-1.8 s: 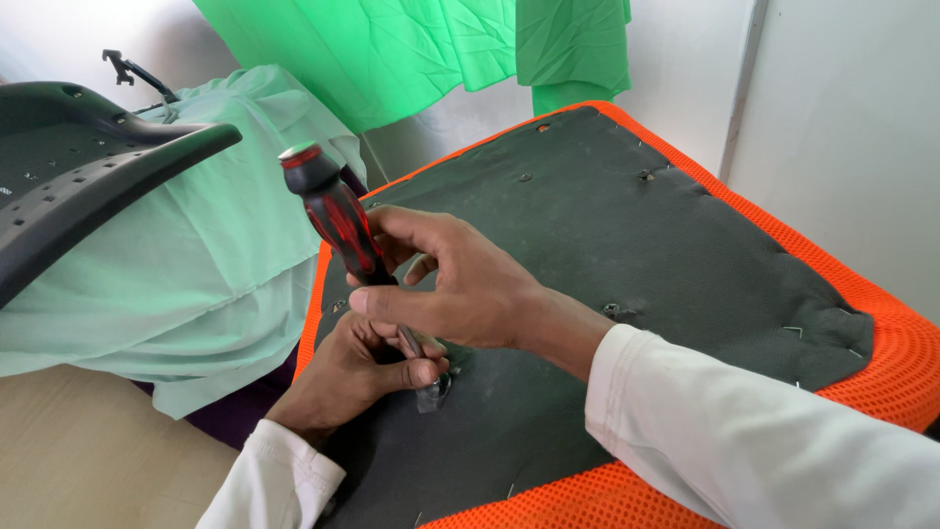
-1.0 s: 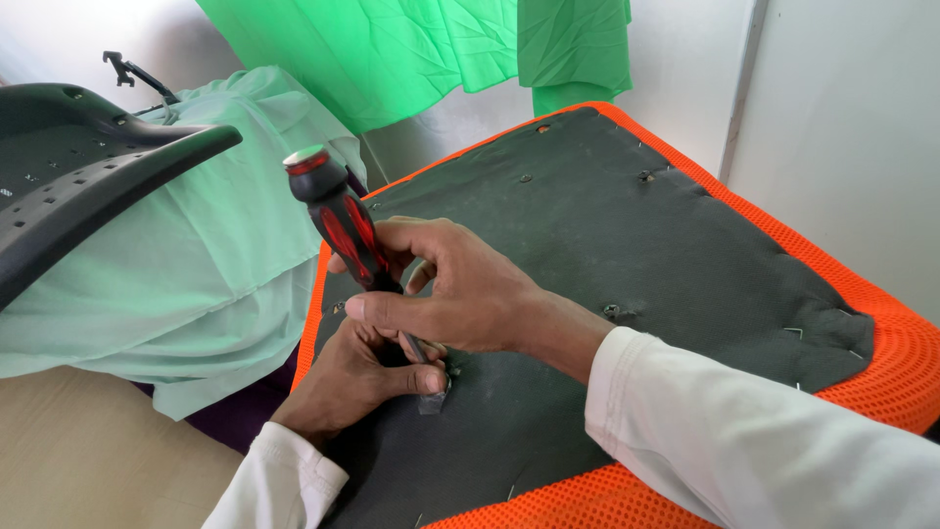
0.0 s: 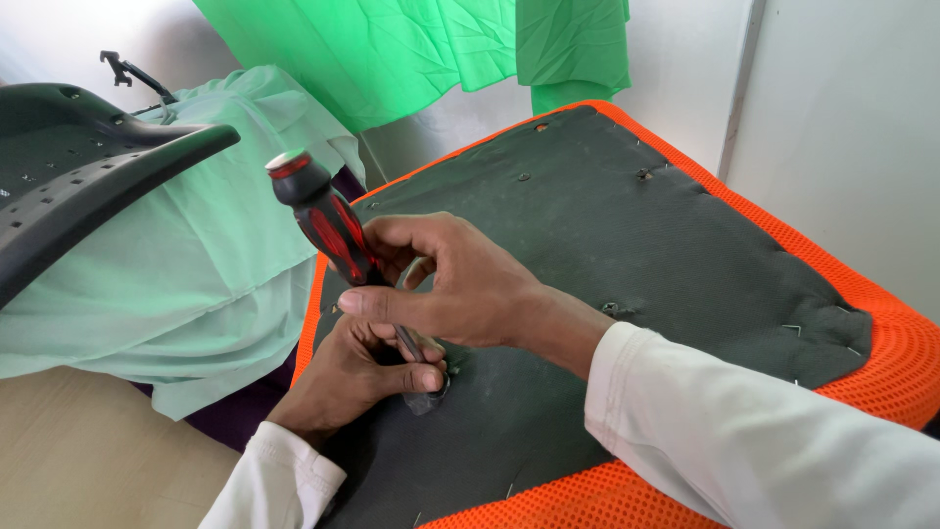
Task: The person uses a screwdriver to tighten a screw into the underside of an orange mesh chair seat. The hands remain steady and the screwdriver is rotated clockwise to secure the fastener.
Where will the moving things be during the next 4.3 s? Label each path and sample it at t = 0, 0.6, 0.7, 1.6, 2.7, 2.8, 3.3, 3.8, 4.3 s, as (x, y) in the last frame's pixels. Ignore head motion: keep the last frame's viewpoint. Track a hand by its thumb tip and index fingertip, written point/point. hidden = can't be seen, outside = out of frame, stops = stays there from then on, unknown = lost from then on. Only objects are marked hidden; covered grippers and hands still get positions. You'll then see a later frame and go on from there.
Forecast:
right hand: (353, 305)/(346, 269) (362, 287)/(346, 219) (360, 287)/(339, 234) (356, 291)/(340, 230) (351, 297)/(337, 253) (356, 281)/(338, 241) (359, 279)/(333, 226) (359, 280)/(336, 233) (351, 281)/(336, 229)

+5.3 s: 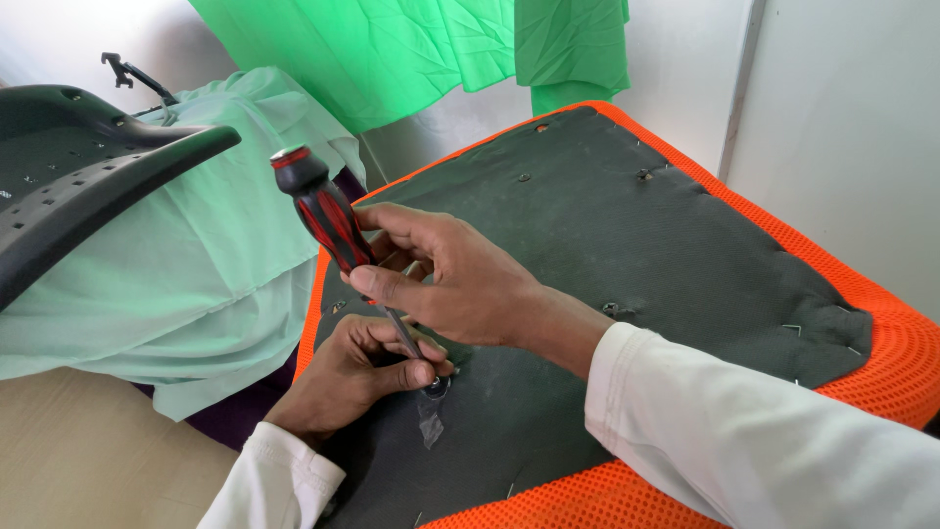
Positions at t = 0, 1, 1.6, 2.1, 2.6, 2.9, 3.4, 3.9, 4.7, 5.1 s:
right hand: (344, 279)/(337, 222) (361, 276)/(338, 223) (357, 279)/(336, 213) (342, 295)/(345, 207) (347, 277)/(358, 231) (350, 264)/(342, 203) (357, 273)/(346, 216) (349, 280)/(351, 235) (353, 285)/(349, 212) (346, 306)/(343, 247)

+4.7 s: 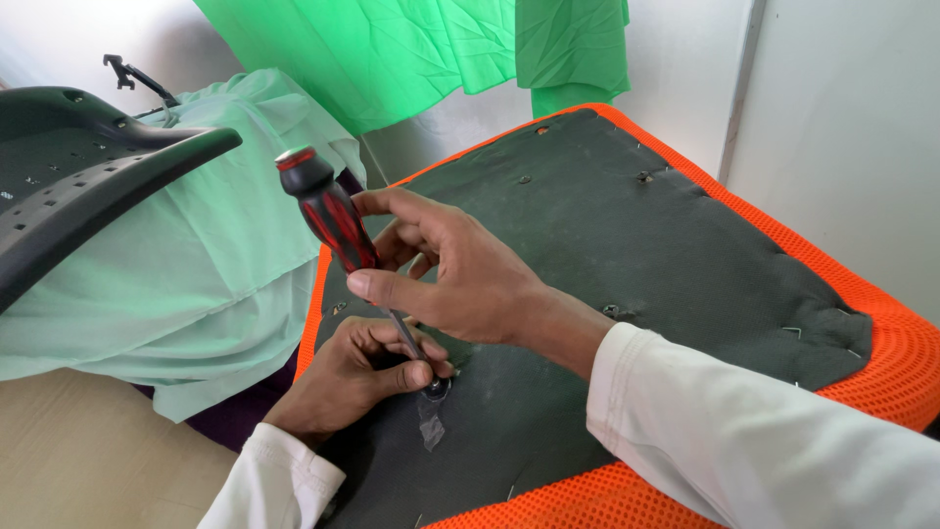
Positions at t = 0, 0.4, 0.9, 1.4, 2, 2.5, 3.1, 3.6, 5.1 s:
left hand: (429, 375)/(438, 361) (436, 378)/(421, 370) (435, 376)/(430, 367) (435, 375)/(433, 367) (433, 373)/(439, 364) (430, 375)/(439, 366) (433, 370)/(444, 364) (432, 372)/(430, 370) (433, 371)/(441, 362)
right hand: (356, 286)/(352, 213) (349, 306)/(345, 247) (350, 305)/(353, 263) (351, 298)/(349, 243) (350, 287)/(348, 231) (346, 296)/(348, 227) (348, 299)/(354, 246) (345, 306)/(348, 250) (345, 303)/(355, 251)

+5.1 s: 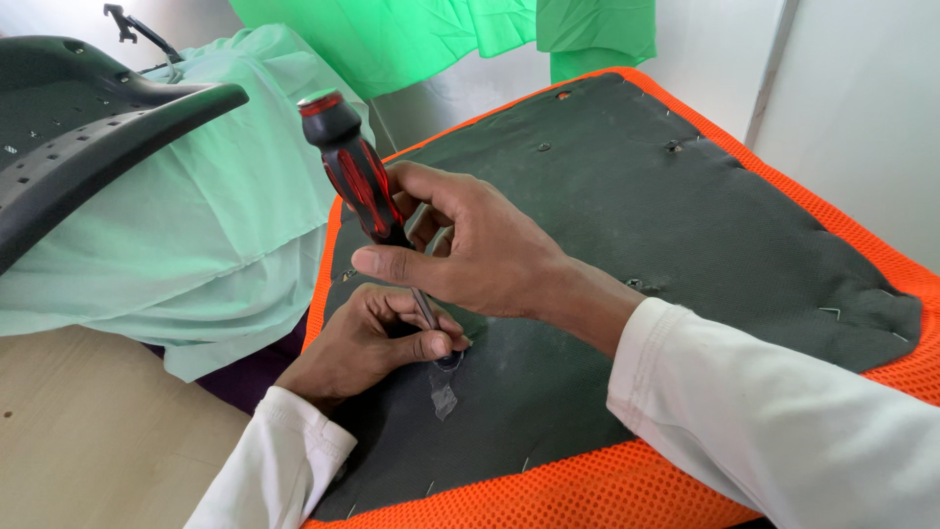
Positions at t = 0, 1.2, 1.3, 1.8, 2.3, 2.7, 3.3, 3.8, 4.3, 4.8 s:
left hand: (446, 345)/(455, 337) (446, 340)/(434, 337) (447, 346)/(437, 340) (444, 344)/(436, 340) (441, 352)/(448, 340) (453, 356)/(422, 341) (448, 357)/(447, 334) (447, 360)/(451, 337) (456, 368)/(451, 350) (444, 356)/(449, 343)
right hand: (358, 266)/(368, 215) (366, 273)/(355, 206) (358, 273)/(361, 218) (368, 266)/(360, 223) (377, 267)/(361, 220) (361, 275)/(352, 202) (352, 282)/(347, 208) (361, 283)/(358, 204) (362, 279)/(356, 200) (366, 261)/(363, 181)

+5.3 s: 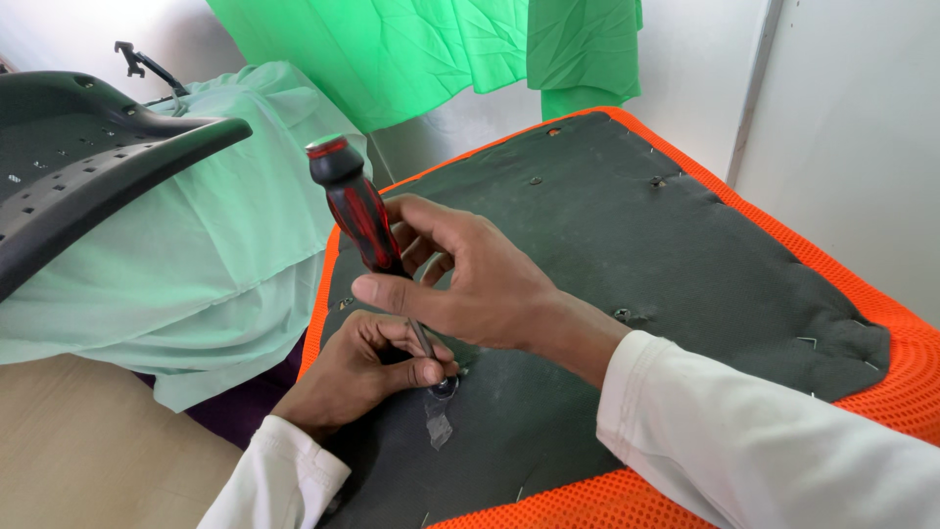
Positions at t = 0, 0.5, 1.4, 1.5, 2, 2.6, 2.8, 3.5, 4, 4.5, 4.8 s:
red and black screwdriver: (380, 257) (382, 256) (374, 262) (376, 260) (380, 256) (399, 252) (401, 251) (385, 256) stops

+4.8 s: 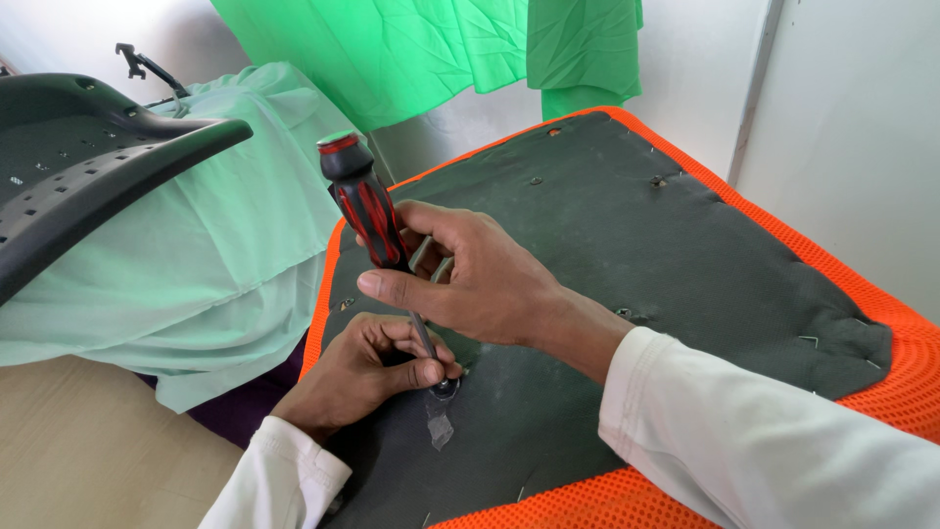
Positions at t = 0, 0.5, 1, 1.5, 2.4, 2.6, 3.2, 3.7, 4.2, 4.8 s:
left hand: (439, 374)/(445, 367) (433, 375)/(444, 364) (438, 383)/(439, 367) (449, 383)/(423, 368) (439, 378)/(445, 364) (445, 378)/(432, 354) (444, 382)/(432, 351) (444, 381)/(438, 354) (445, 381)/(433, 361) (443, 378)/(442, 367)
right hand: (364, 287)/(368, 247) (371, 294)/(354, 221) (364, 296)/(353, 246) (372, 290)/(359, 237) (375, 295)/(353, 240) (369, 310)/(360, 266) (365, 309)/(362, 259) (372, 305)/(353, 239) (378, 306)/(352, 252) (391, 293)/(357, 234)

